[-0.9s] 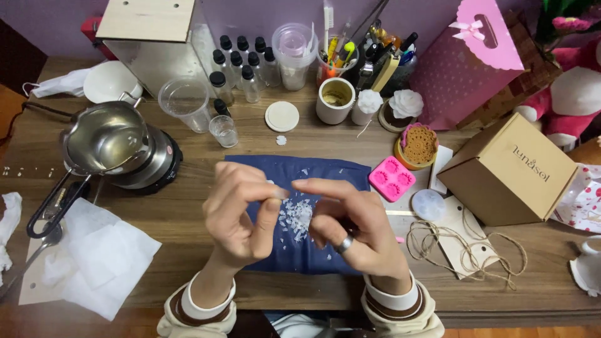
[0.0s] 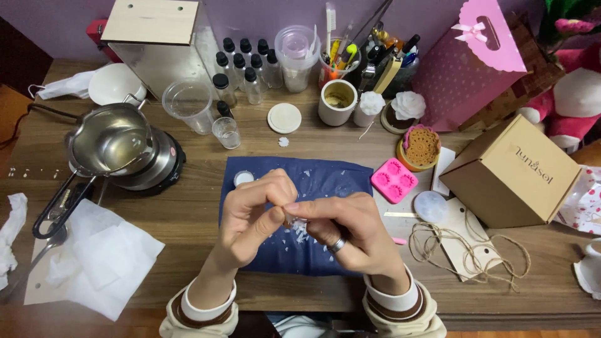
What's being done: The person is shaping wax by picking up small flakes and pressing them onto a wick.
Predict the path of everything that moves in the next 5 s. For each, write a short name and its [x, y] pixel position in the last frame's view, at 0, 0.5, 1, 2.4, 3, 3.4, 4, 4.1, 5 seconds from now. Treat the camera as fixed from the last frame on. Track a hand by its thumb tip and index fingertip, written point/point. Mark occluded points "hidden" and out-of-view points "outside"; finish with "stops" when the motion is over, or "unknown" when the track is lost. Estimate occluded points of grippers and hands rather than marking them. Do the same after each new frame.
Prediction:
small white wax piece on a wick: [288, 217] [290, 213] [309, 227] [300, 220] [305, 228] [296, 213] [303, 229] [304, 230] [304, 204]
left hand: [286, 208]/[286, 231] [287, 205]/[288, 227] [302, 218]/[294, 241] [293, 224]/[291, 244] [305, 223]/[291, 241] [293, 219]/[291, 240] [302, 225]/[290, 253] [303, 225]/[291, 253] [303, 203]/[304, 205]
right hand: [311, 220]/[291, 207] [312, 214]/[291, 205] [322, 221]/[305, 223] [318, 219]/[294, 210] [320, 219]/[303, 221] [318, 217]/[300, 190] [313, 226]/[293, 219] [315, 224]/[296, 220] [315, 205]/[302, 203]

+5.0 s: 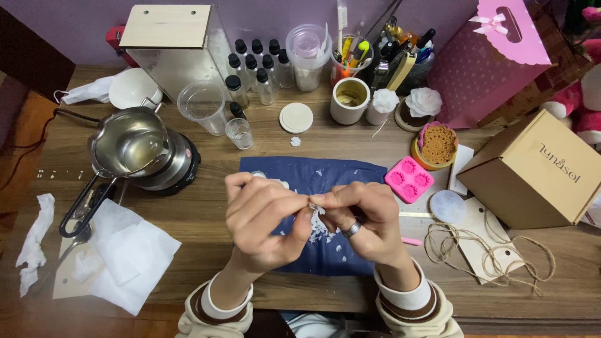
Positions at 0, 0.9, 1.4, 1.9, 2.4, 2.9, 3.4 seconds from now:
small white wax piece on a wick: [313, 206] [299, 202] [298, 202] [306, 203] [315, 197] [310, 198] [311, 202]
left hand: [311, 205]/[313, 207] [295, 199]/[302, 208] [297, 201]/[296, 210] [300, 201]/[304, 207] [303, 194]/[310, 199] [315, 207]/[321, 193] [314, 202]/[321, 196]
right hand: [324, 207]/[311, 204] [328, 205]/[308, 196] [346, 231]/[302, 202] [314, 200]/[299, 197] [322, 196]/[319, 173] [319, 196]/[326, 186] [320, 200]/[318, 202]

